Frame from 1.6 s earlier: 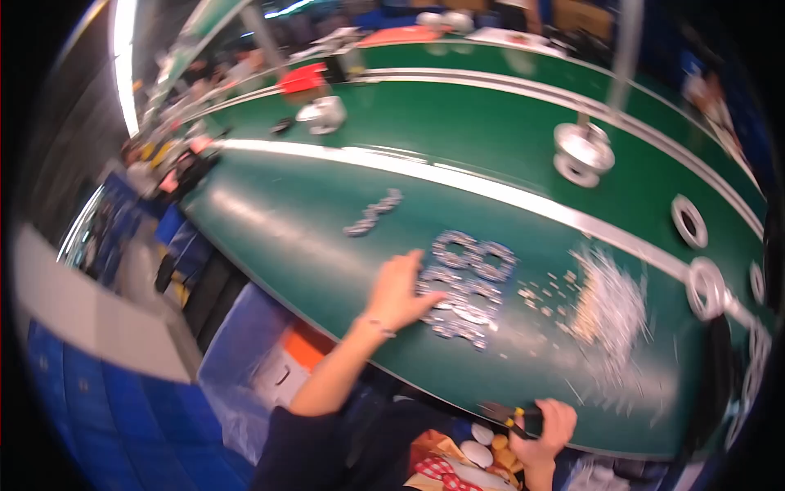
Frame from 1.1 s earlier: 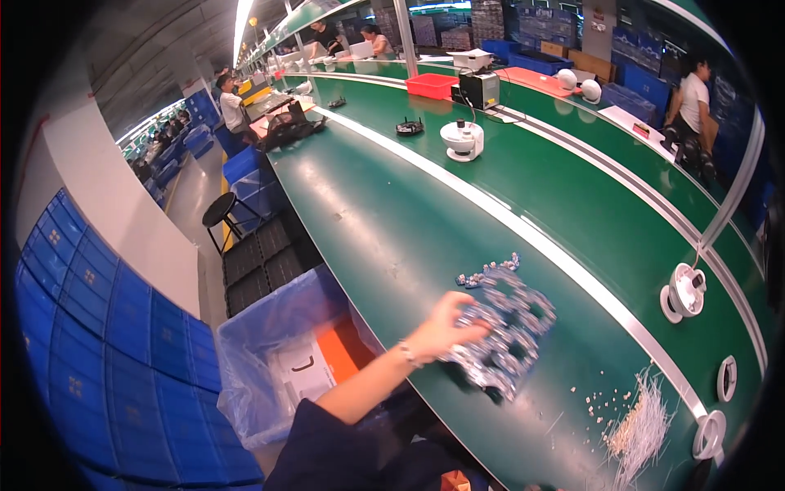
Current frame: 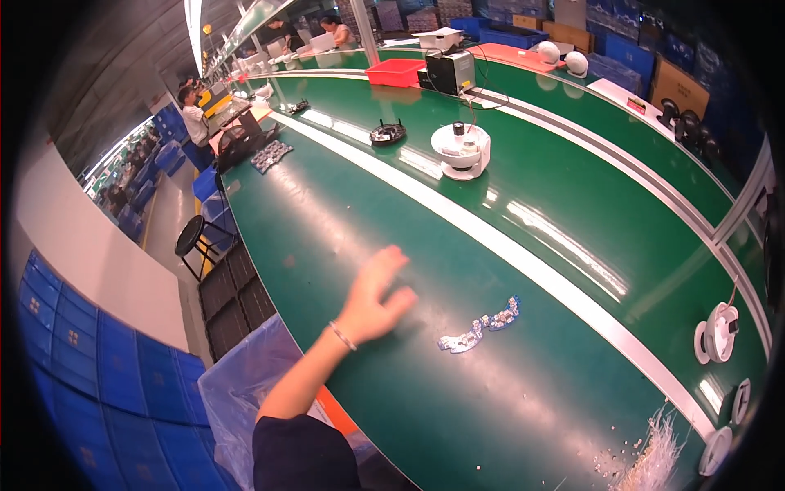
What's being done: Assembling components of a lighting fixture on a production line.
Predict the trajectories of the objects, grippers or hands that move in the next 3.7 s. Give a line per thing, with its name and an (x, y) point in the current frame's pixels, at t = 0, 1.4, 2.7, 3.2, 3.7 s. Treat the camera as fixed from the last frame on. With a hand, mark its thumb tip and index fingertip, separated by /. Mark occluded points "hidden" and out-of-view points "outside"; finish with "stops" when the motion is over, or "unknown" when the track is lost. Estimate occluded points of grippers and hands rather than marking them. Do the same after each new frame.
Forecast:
left hand: (404, 299)/(396, 259) (347, 259)/(336, 233) (603, 465)/(628, 418) outside/(537, 443) (658, 457)/(689, 413)

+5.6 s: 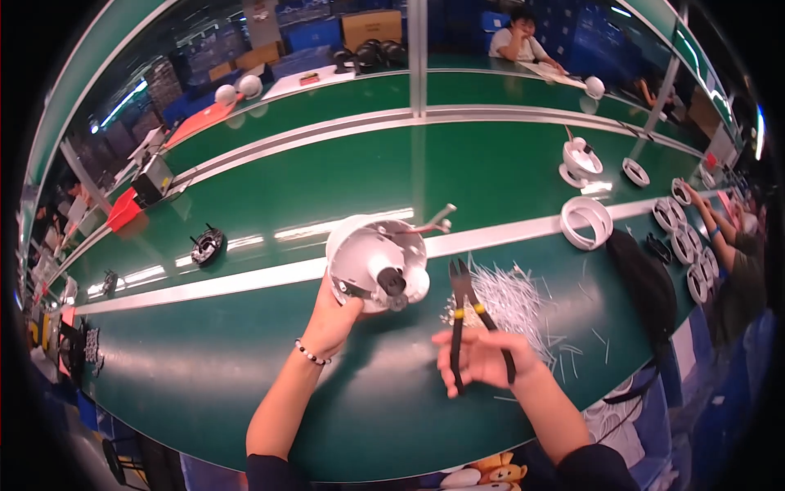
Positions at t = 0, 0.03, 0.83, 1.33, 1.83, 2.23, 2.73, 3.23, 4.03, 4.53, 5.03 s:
black and yellow cutting pliers: (469, 309) (474, 301) (448, 342) (453, 340) (450, 342) (448, 341) (447, 344) (449, 346) (437, 348) (470, 313) (625, 379)
white dome housing with lens and wires: (377, 263) (390, 266) (397, 278) (420, 297) (422, 299) (437, 291) (434, 293) (436, 294) (445, 230) (456, 180) (499, 178)
left hand: (359, 299)/(352, 252) (367, 304)/(362, 255) (370, 311)/(367, 269) (382, 330)/(393, 278) (374, 331)/(387, 279) (385, 328)/(396, 274) (378, 326)/(392, 276) (375, 329)/(393, 276) (403, 266)/(403, 242) (417, 192)/(426, 198) (383, 242)/(383, 227)
right hand: (489, 345)/(436, 354) (491, 333)/(438, 342) (477, 361)/(420, 373) (483, 345)/(426, 374) (472, 342)/(450, 374) (474, 341)/(449, 372) (493, 331)/(440, 368) (496, 333)/(443, 372) (476, 347)/(439, 374) (515, 327)/(474, 311) (646, 370)/(641, 301)

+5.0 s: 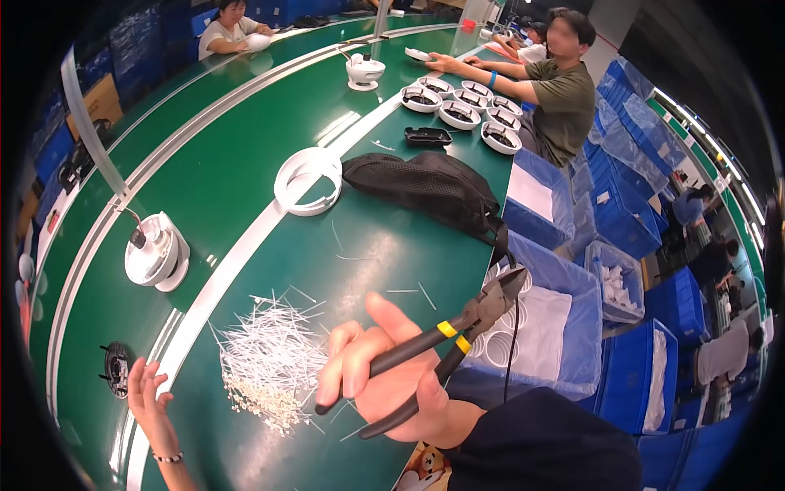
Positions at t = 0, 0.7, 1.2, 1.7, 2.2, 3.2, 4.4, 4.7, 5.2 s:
black and yellow cutting pliers: (455, 335) (547, 457) outside hidden hidden outside stops
black disc with circuit board: (118, 369) (118, 369) (118, 369) (146, 323) (120, 382) (163, 465) (162, 468) (161, 467) (154, 464)
white plastic ring: (307, 179) (307, 179) (307, 179) (307, 179) (307, 179) (296, 189) (230, 250) (201, 474) (227, 488)
left hand: (147, 378)/(140, 359) (151, 417)/(141, 392) (94, 395)/(84, 383) (136, 329)/(117, 327) (113, 394)/(120, 394) (160, 476)/(157, 461) (166, 477)/(160, 465) (164, 475)/(160, 463) (154, 474)/(152, 463)
right hand: (446, 378)/(370, 281) outside/(374, 443) outside/(292, 477) outside outside (280, 222)/(288, 205) (267, 300)/(267, 297) (263, 462)/(251, 458) (228, 483)/(217, 448)

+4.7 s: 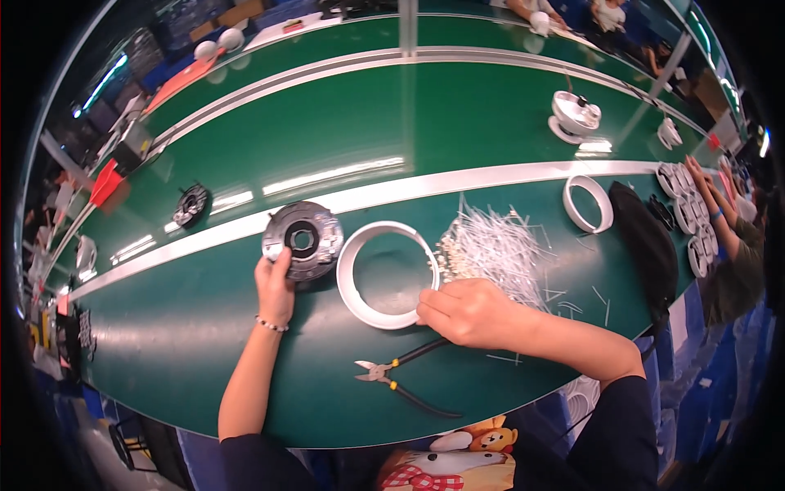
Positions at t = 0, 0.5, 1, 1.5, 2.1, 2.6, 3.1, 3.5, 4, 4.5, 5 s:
black disc with circuit board: (302, 241) (293, 235) (297, 235) (294, 232) (353, 226) (353, 244) (362, 257) (355, 266) (361, 273) (345, 263) (239, 184)
white plastic ring: (389, 275) (367, 307) (359, 301) (359, 312) (386, 221) (354, 242) (359, 258) (354, 266) (360, 272) (345, 260) (239, 184)
left hand: (287, 249)/(292, 238) (264, 241)/(269, 234) (266, 240)/(271, 234) (277, 244)/(284, 244) (357, 247)/(357, 233) (308, 239)/(362, 222) (311, 243)/(352, 229) (295, 241)/(353, 237) (312, 255)/(357, 241) (309, 238)/(351, 229) (205, 191)/(219, 185)
right hand: (439, 316)/(440, 304) (352, 306)/(376, 275) (319, 346)/(321, 252) (361, 355)/(352, 259) (379, 260)/(414, 182) (351, 296)/(380, 197) (352, 307)/(356, 227) (352, 317)/(353, 231) (369, 324)/(353, 236) (361, 321)/(373, 218) (563, 220)/(571, 210)

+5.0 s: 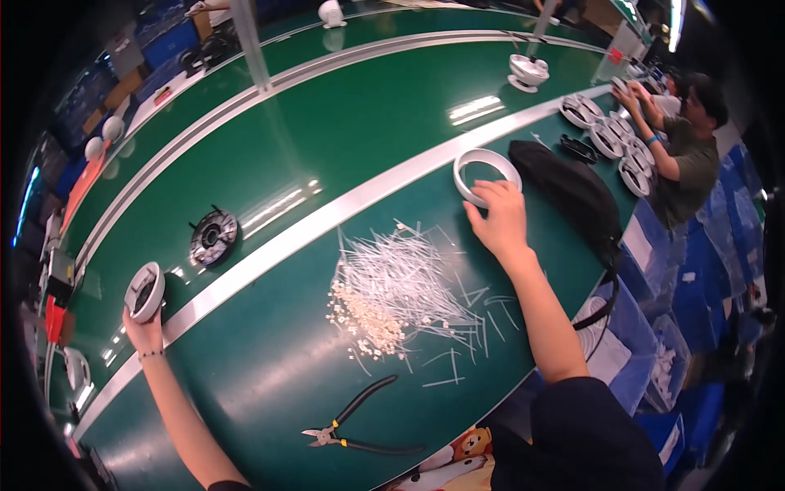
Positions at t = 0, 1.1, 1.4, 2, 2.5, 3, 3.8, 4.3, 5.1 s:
black disc with circuit board: (213, 237) (228, 244) (214, 302) (199, 314) (223, 340) (219, 387) (214, 396) (209, 387) (153, 247)
white plastic ring: (487, 178) (416, 229) (297, 383) (274, 401) (225, 345) (209, 390) (212, 396) (201, 389) (149, 248)
left hand: (124, 306)/(134, 293) (206, 248)/(202, 237) (200, 317)/(190, 305) (200, 320)/(187, 313) (245, 362)/(214, 335) (195, 361)/(224, 336) (191, 376)/(229, 339) (198, 357)/(219, 334) (158, 242)/(164, 237)
right hand: (468, 205)/(473, 191) (437, 234)/(459, 239) (311, 355)/(320, 347) (319, 429)/(248, 361) (244, 383)/(251, 267) (257, 425)/(223, 316) (266, 424)/(217, 335) (277, 421)/(224, 352) (392, 443)/(342, 420)

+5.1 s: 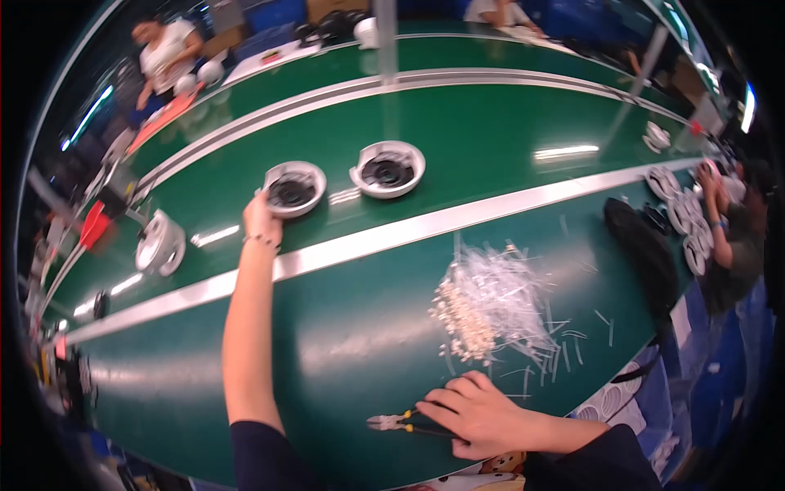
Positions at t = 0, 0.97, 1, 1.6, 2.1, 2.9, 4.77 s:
black and yellow cutting pliers: (408, 422) (390, 358) (394, 357) (455, 328) (462, 310) (467, 308) hidden
black disc with circuit board: (292, 190) (373, 174) stops
white plastic ring: (292, 189) (374, 173) stops
white dome housing with lens and wires: (159, 244) (173, 238) (176, 237) (403, 267) (410, 275) (363, 245) (307, 168)
left hand: (264, 191)/(270, 189) (191, 226)/(199, 217) (189, 230)/(196, 221) (372, 309)/(358, 240) (365, 326)/(365, 241) (341, 295)/(318, 215) (260, 293)/(245, 275)
right hand: (456, 437)/(423, 405) (445, 388)/(411, 373) (447, 388)/(412, 370) (507, 363)/(453, 333) (515, 341)/(455, 325) (512, 335)/(458, 324) (644, 401)/(654, 391)

